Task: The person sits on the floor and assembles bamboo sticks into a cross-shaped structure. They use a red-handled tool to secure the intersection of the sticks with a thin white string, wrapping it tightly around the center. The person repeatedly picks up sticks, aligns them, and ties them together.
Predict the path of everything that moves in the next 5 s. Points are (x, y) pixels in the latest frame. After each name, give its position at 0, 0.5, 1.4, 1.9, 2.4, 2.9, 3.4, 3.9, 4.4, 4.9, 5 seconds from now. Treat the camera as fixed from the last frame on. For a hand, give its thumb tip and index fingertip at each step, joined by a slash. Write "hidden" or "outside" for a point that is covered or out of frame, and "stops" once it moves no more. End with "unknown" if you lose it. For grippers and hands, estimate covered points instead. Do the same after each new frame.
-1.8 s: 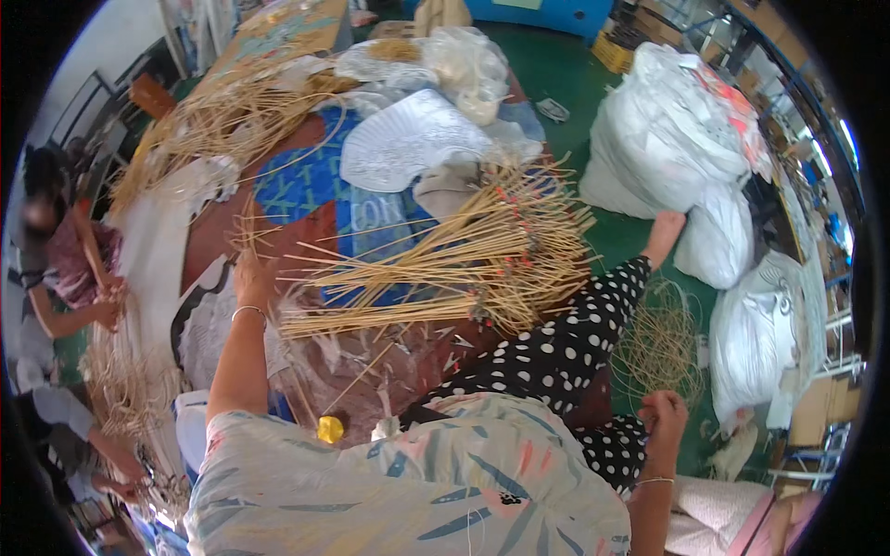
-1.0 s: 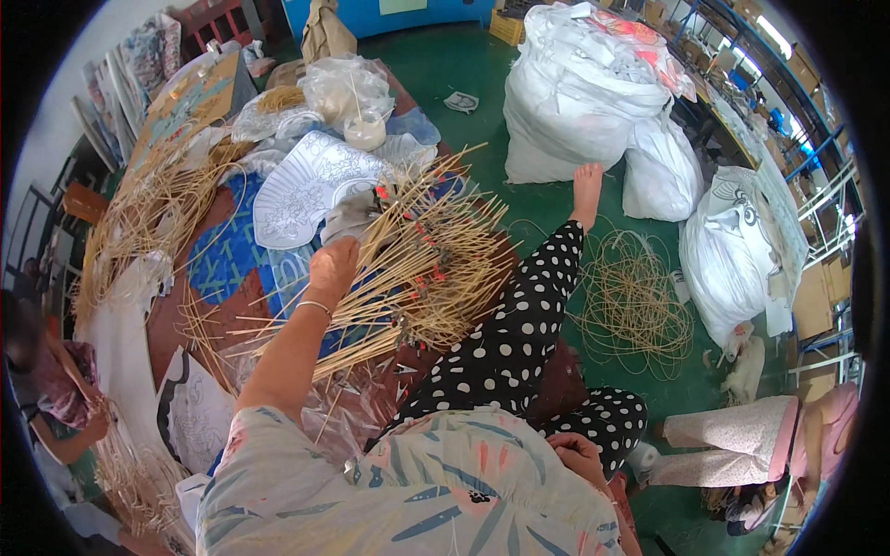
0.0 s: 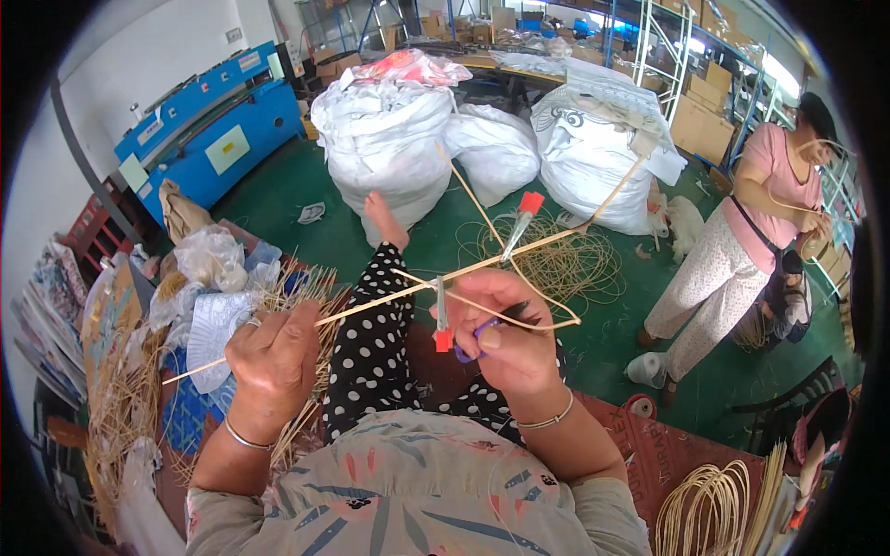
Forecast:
bamboo stick frame: (452, 275) (471, 276) (447, 280) (435, 282) (432, 259) (430, 282) (444, 298) (449, 293) (444, 293) (263, 240) (288, 237)
red-handled metal clip: (442, 320) (455, 305) (425, 298) (408, 293) (399, 248) (411, 298) (414, 325) (422, 319) (413, 308) (317, 269) (202, 282)
red-handled metal clip: (521, 222) (546, 223) (519, 234) (503, 241) (493, 201) (504, 242) (507, 238) (515, 256) (491, 242) (231, 212) (266, 207)
small purple-handled scissors: (492, 328) (466, 326) (442, 282) (430, 261) (456, 295) (492, 341) (436, 286) (443, 259) (428, 275) (503, 413) (532, 405)
thin white string: hidden hidden hidden (402, 334) (403, 319) (403, 334) (404, 349) (415, 353) (409, 363) (416, 310) (418, 300)
left hand: (306, 326)/(312, 303) (373, 348)/(356, 291) (382, 431)/(399, 409) (390, 295)/(389, 286) (379, 276)/(379, 251) (381, 308)/(392, 288) (387, 318)/(398, 306) (406, 316)/(404, 304) (389, 307)/(394, 291) (271, 276)/(271, 265) (179, 284)/(189, 286)
right hand: (497, 330)/(466, 277) (456, 331)/(444, 300) (432, 397)/(392, 372) (399, 285)/(398, 283) (404, 306)/(386, 316) (426, 360)/(438, 345) (410, 308)/(412, 301) (407, 289)/(417, 290) (406, 299)/(410, 304) (606, 484)/(557, 506) (658, 465)/(616, 496)

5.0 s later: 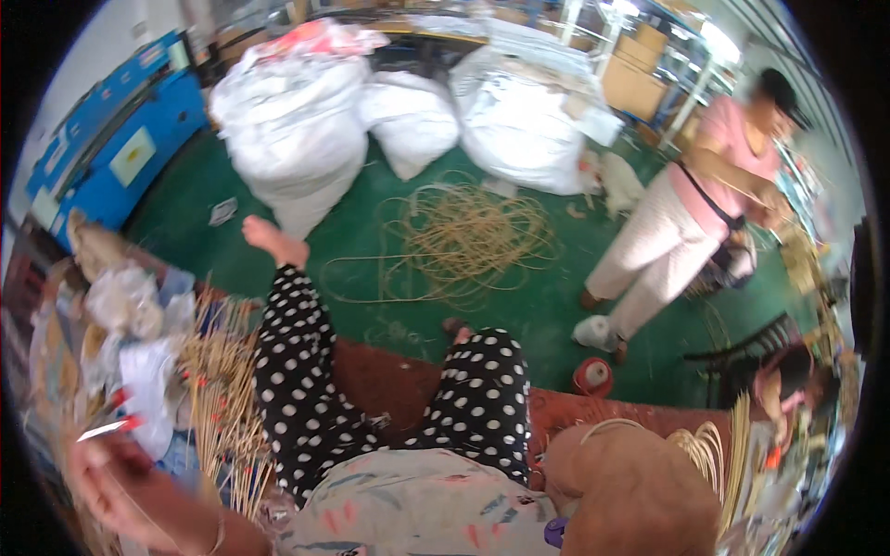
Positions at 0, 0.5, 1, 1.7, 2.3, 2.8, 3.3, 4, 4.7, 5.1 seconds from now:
bamboo stick frame: (182, 351) (371, 301) (437, 480) (324, 310) (360, 453) (332, 346) (322, 355) (368, 447) (357, 338) (332, 351)
red-handled metal clip: (108, 418) (358, 337) (370, 423) (330, 334) (344, 443) (329, 360) (343, 379) (349, 427) (343, 347) (337, 377)
red-handled metal clip: (137, 318) (432, 250) (668, 525) (345, 261) (495, 438) (362, 300) (335, 282) (503, 459) (383, 301) (363, 284)
small purple-handled scissors: (558, 531) (401, 460) (438, 500) (373, 444) (409, 528) (377, 403) (433, 514) (399, 430) (385, 387) (390, 402)
thin white string: (396, 436) (393, 363) (403, 527) (342, 454) (365, 531) (358, 467) (383, 437) (375, 515) (377, 476) (348, 491)
left hand: (87, 436)/(98, 427) (333, 345)/(330, 331) (347, 484)/(333, 455) (305, 351)/(306, 348) (313, 486)/(299, 472) (319, 401)/(312, 388) (303, 403)/(303, 388) (338, 499)/(332, 477) (340, 385)/(346, 374) (323, 432)/(321, 384)
right hand: outside (401, 472)/(370, 470) (359, 510)/(344, 466) (321, 453)/(335, 439) (343, 498)/(340, 472) (332, 395)/(342, 395) outside (343, 492)/(340, 455) (348, 380)/(355, 376) (394, 494)/(388, 492)

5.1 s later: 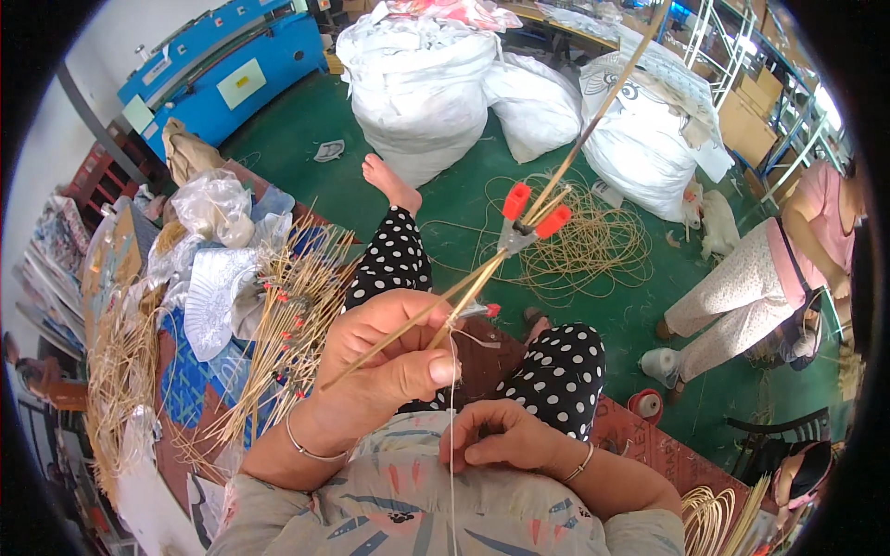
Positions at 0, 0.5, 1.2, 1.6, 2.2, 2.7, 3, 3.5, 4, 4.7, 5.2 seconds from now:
bamboo stick frame: (480, 281) (494, 289) (503, 298) (470, 281) (422, 275) (185, 331) (222, 342) (342, 327) (392, 348) (449, 388) (496, 419)
red-handled metal clip: (477, 309) (486, 312) (486, 311) (470, 308) (443, 314) (374, 379) hidden hidden hidden hidden hidden
red-handled metal clip: (528, 222) (550, 237) (564, 253) (505, 219) (439, 205) (160, 287) (208, 299) (338, 283) (364, 324) (429, 371) (482, 407)
small purple-handled scissors: (498, 354) (503, 373) (503, 355) (572, 327) (443, 372) (374, 391) (345, 398) (441, 322) (508, 343) (550, 329) (585, 317)
thin white string: (453, 431) (452, 449) (482, 454) (457, 440) hidden hidden hidden hidden hidden hidden (519, 393)
left hand: (453, 361)/(450, 315) (472, 391)/(468, 326) (479, 387)/(477, 324) (445, 351)/(450, 319) (395, 317)/(400, 321) (189, 361)/(197, 359) (218, 376)/(228, 372) (325, 382)/(331, 366) (385, 377)/(380, 373) (438, 482)/(466, 467) (464, 443)/(481, 412)
right hand: (465, 452)/(459, 449) (482, 391)/(491, 348) (471, 366)/(499, 337) (523, 322)/(548, 282) (457, 333)/(460, 318) (379, 389)/(386, 373) (334, 413)/(324, 381) (405, 325)/(409, 330) (455, 359)/(461, 356) outside (513, 336)/(522, 322)

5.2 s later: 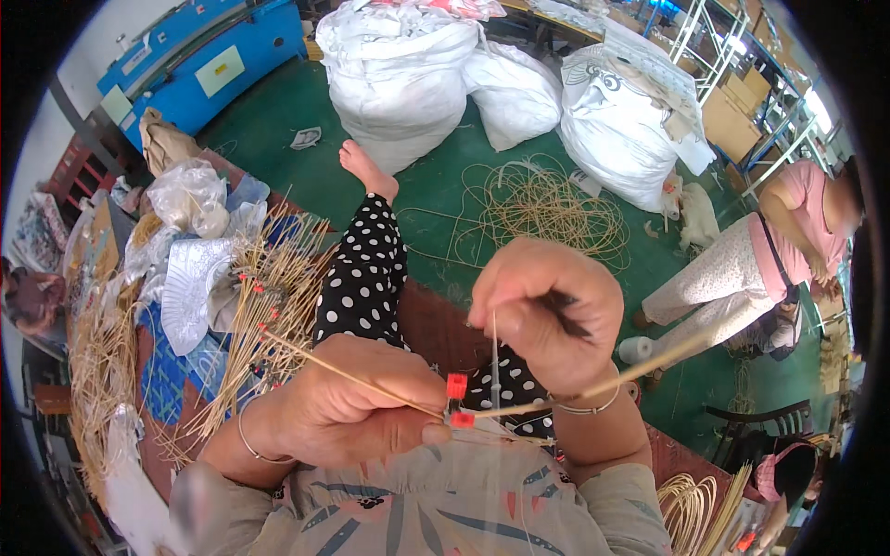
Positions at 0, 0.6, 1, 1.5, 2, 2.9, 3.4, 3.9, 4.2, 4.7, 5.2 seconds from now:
bamboo stick frame: (473, 414) (471, 371) (444, 349) (461, 372) (453, 395) (458, 377) (462, 402) (458, 394) (455, 388) (478, 403) (460, 434)
red-handled metal clip: (458, 402) (451, 350) (409, 359) (444, 392) (429, 365) (449, 403) (442, 395) (436, 370) (430, 367) (462, 385) (468, 392)
small purple-handled scissors: (563, 311) (502, 344) (557, 407) (548, 430) (536, 347) (545, 440) (527, 400) (512, 369) (500, 361) (501, 333) (510, 380)
thin white string: (495, 389) (463, 457) (445, 459) (451, 479) (441, 476) (450, 471) (442, 466) (454, 465) (451, 464) (465, 477) (461, 494)
left hand: (441, 438)/(457, 408) (448, 405)/(466, 369) (427, 382)/(429, 349) (435, 393)/(439, 371) (427, 432)/(445, 394) (429, 399)/(438, 370) (437, 430)/(449, 402) (438, 425)/(454, 389) (440, 414)/(450, 376) (449, 429)/(469, 406) (456, 451)/(471, 429)
right hand: (488, 331)/(498, 316) (463, 379)/(451, 377) (512, 398)/(519, 350) (461, 423)/(450, 392) (490, 380)/(462, 324) (465, 425)/(469, 398) (583, 433)/(574, 365) (458, 402)/(449, 390) (450, 392)/(442, 392) (471, 373)/(452, 357) (461, 444)/(467, 395)

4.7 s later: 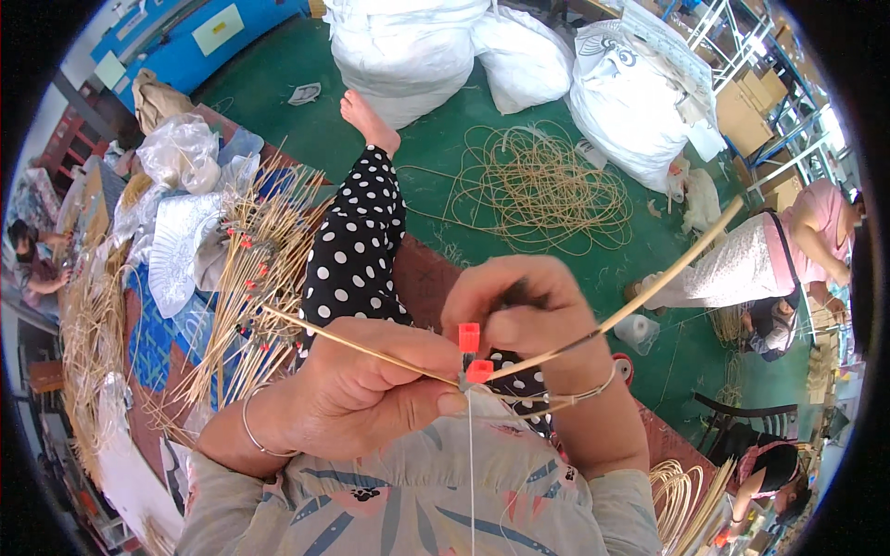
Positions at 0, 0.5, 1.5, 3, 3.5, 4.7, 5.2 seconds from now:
bamboo stick frame: (489, 378) (467, 414) (498, 392) (366, 340) (386, 320) (383, 290) (437, 338)
red-handled metal clip: (471, 356) (483, 367) (493, 354) hidden hidden hidden hidden
small purple-handled scissors: (520, 296) (534, 354) (553, 303) hidden hidden (505, 350) (534, 285)
thin white string: (471, 466) (466, 485) (489, 476) (374, 445) (398, 446) (400, 418) (432, 440)
left hand: (453, 407)/(479, 382) (461, 433)/(481, 409) (467, 417)/(479, 405) (343, 374)/(346, 360) (372, 352)/(361, 321) (361, 326)/(369, 290) (407, 351)/(428, 349)
right hand: (485, 342)/(459, 321) (472, 431)/(480, 369) (490, 356)/(492, 328) (367, 307)/(362, 293) (367, 359)/(366, 325) (439, 370)/(431, 333) (507, 310)/(495, 296)

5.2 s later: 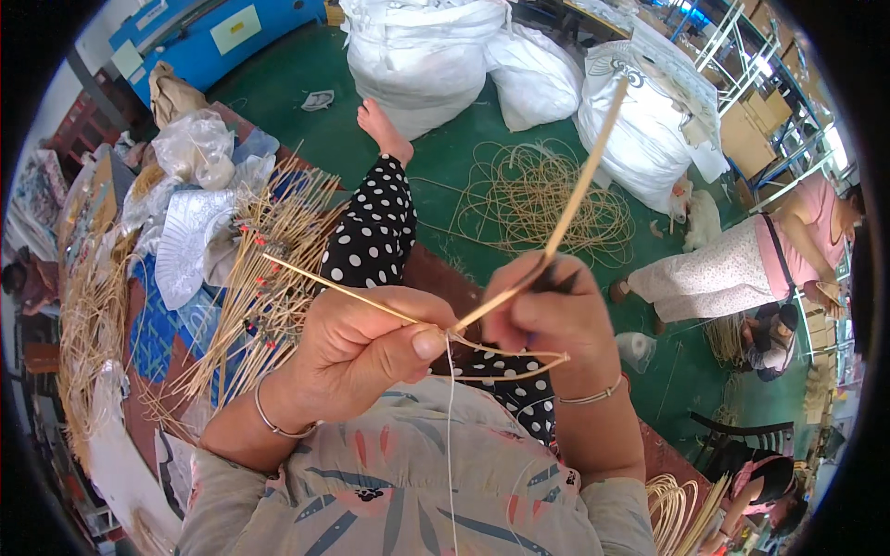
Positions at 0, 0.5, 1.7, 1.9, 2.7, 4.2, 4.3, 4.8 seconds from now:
bamboo stick frame: (459, 328) (472, 340) (476, 345) (477, 345) (474, 339) (546, 392) (528, 350) (466, 258)
small purple-handled scissors: (547, 285) (540, 299) (526, 328) (524, 328) (510, 297) (591, 441) (591, 394) (519, 367)
thin white string: (451, 424) (467, 430) (469, 433) (472, 432) (470, 433) (527, 456) (518, 433) (469, 383)
left hand: (432, 338)/(449, 339) (454, 349)/(487, 314) (460, 361)/(483, 309) (462, 360)/(482, 307) (459, 351)/(481, 317) (496, 390)/(526, 344) (486, 372)/(516, 328) (450, 283)/(453, 260)
right hand: (521, 307)/(510, 294) (500, 331)/(480, 317) (468, 355)/(459, 323) (468, 354)/(462, 337) (466, 320)/(458, 302) (525, 411)/(528, 379) (516, 365)/(509, 362) (469, 369)/(477, 361)

